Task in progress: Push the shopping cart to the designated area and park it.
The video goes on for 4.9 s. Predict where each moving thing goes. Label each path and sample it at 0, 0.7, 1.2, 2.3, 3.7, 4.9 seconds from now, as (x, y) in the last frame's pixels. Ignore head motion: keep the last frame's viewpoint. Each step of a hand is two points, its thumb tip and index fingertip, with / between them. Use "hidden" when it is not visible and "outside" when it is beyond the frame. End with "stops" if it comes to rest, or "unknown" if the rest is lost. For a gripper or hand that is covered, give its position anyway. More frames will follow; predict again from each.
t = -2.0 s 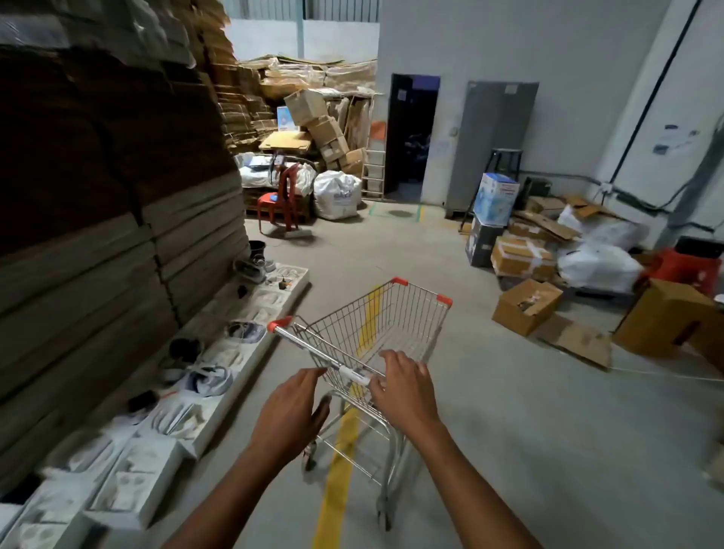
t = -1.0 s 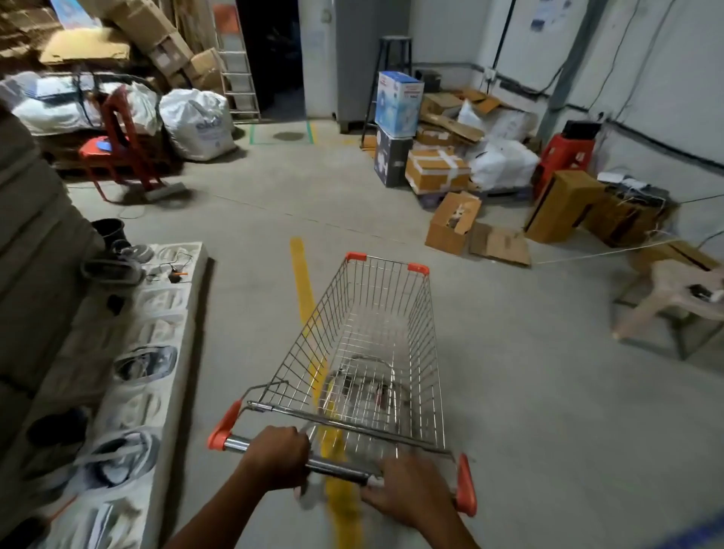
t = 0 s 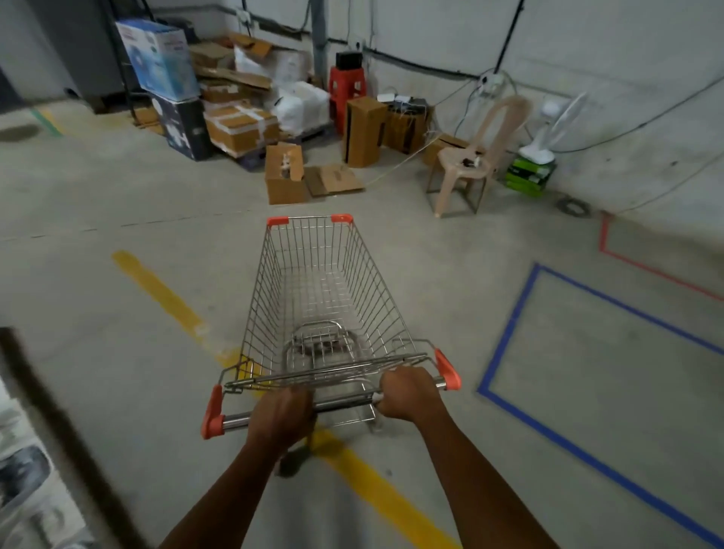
metal shopping cart with red corners: (317, 315) (456, 384) (532, 435) outside outside outside
left hand: (313, 404)/(307, 409) (402, 480)/(390, 471) (440, 518)/(431, 500) (622, 525)/(605, 508) (711, 332)/(695, 327) outside/(723, 301)
right hand: (379, 397)/(390, 390) (476, 515)/(493, 507) outside outside outside outside

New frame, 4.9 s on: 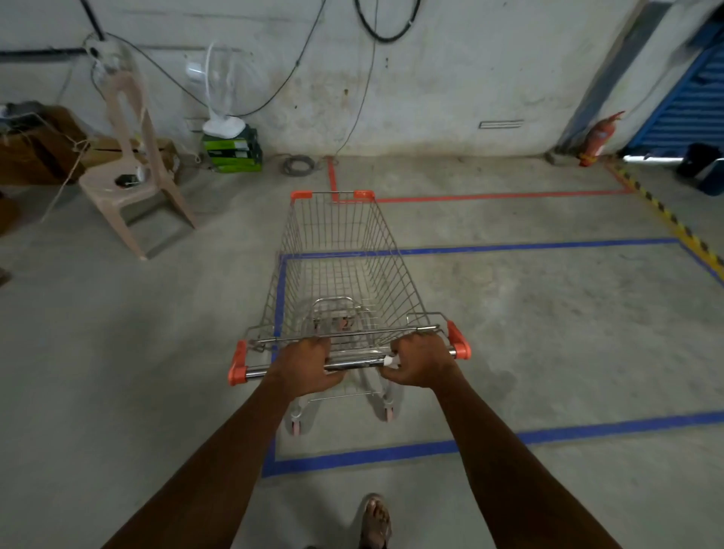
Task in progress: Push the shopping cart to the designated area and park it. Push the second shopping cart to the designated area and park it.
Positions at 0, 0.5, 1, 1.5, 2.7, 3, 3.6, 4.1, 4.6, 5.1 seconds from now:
metal shopping cart with red corners: (339, 281) (417, 528) stops
left hand: (346, 369)/(329, 354) (495, 372)/(493, 365) outside unknown
right hand: (378, 363)/(400, 358) (513, 389)/(519, 378) outside unknown

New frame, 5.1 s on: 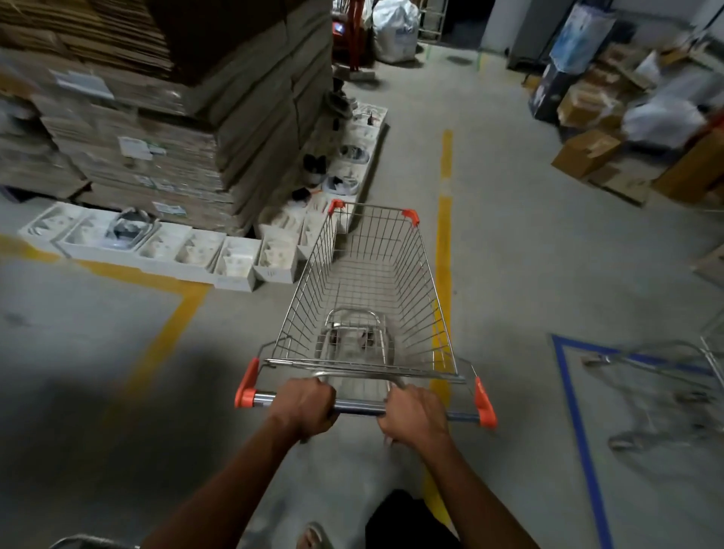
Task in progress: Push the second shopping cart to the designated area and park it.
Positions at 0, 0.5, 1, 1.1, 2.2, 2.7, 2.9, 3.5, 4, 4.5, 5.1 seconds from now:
metal shopping cart with red corners: (364, 303) (382, 238) (391, 205) (389, 205) (292, 277) (255, 276) (282, 278) (432, 337) (624, 399) outside outside
left hand: (334, 409)/(320, 404) (344, 309)/(334, 308) (353, 261)/(343, 261) (351, 261)/(343, 261) (226, 277)/(240, 271) (209, 275)/(225, 274) (235, 276)/(249, 275) (359, 321)/(371, 318) (502, 380)/(506, 376) (660, 425)/(656, 418) outside
right hand: (384, 411)/(393, 410) (384, 318)/(392, 321) (385, 279)/(396, 279) (381, 278)/(393, 276) (220, 308)/(228, 327) (195, 304)/(193, 326) (218, 303)/(220, 324) (351, 354)/(354, 376) (512, 418)/(516, 445) (684, 465)/(690, 493) outside

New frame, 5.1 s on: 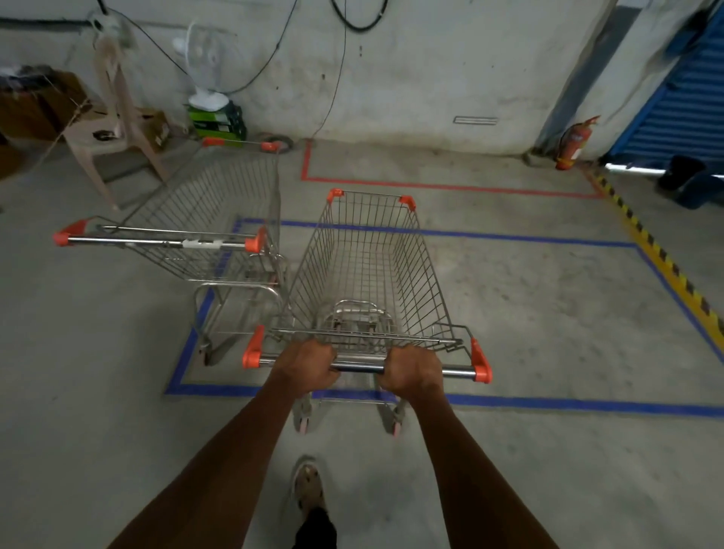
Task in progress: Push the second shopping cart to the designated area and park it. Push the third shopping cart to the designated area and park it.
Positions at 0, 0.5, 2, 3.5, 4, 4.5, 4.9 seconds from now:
metal shopping cart with red corners: (365, 280) (371, 245) (364, 235) stops
left hand: (338, 370)/(326, 363) (345, 292)/(335, 290) (399, 253)/(401, 243) outside outside outside outside
right hand: (378, 372)/(395, 370) (379, 294)/(394, 298) (420, 250)/(428, 244) outside outside outside outside

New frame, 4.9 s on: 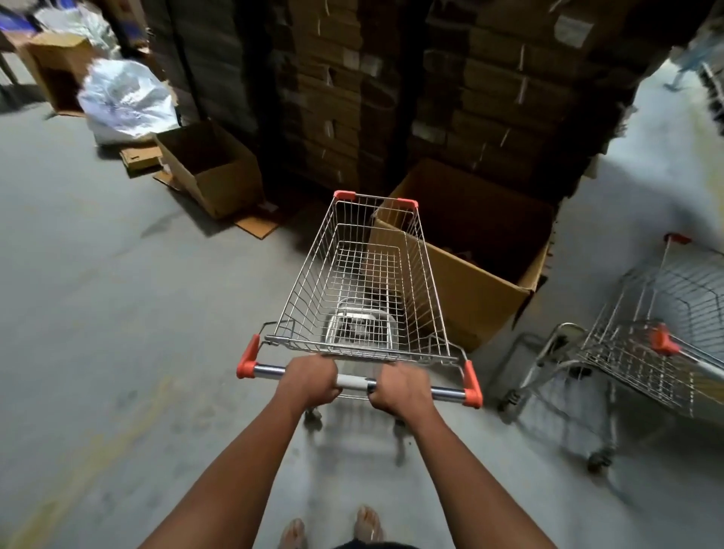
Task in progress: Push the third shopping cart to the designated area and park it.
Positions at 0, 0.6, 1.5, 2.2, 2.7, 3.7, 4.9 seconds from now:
metal shopping cart with red corners: (364, 289) (358, 318) (316, 395) (317, 422) (372, 412) (484, 463) outside
left hand: (336, 385)/(325, 376) (303, 432)/(294, 420) outside (111, 525)/(123, 503) (190, 429)/(203, 412) (353, 378)/(365, 366) (524, 410)/(535, 411)
right hand: (374, 388)/(385, 384) (340, 438)/(360, 434) outside outside (197, 472)/(217, 484) (345, 404)/(349, 425) (511, 426)/(501, 444)

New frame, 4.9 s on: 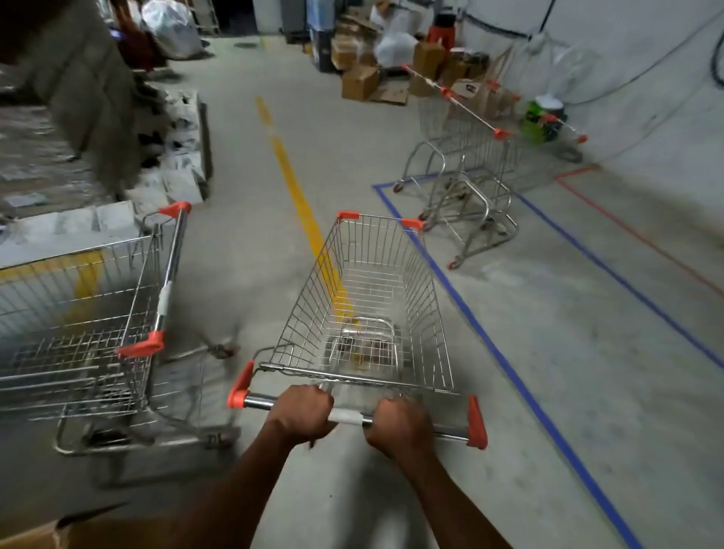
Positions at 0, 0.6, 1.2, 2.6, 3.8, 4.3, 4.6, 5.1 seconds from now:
metal shopping cart with red corners: (368, 311) (400, 250) (430, 193) (549, 149) (579, 136) (579, 136) (579, 132) (573, 125)
left hand: (335, 417)/(321, 408) (340, 319)/(332, 312) (366, 249)/(362, 238) (498, 183)/(496, 182) (530, 168)/(529, 168) (529, 169)/(530, 169) (530, 164)/(536, 163) (574, 169)/(581, 167)
right hand: (367, 417)/(380, 415) (361, 326)/(376, 332) (392, 252)/(403, 255) (511, 188)/(519, 195) (543, 173)/(550, 182) (544, 174)/(551, 183) (538, 170)/(549, 179) (582, 191)/(590, 191)

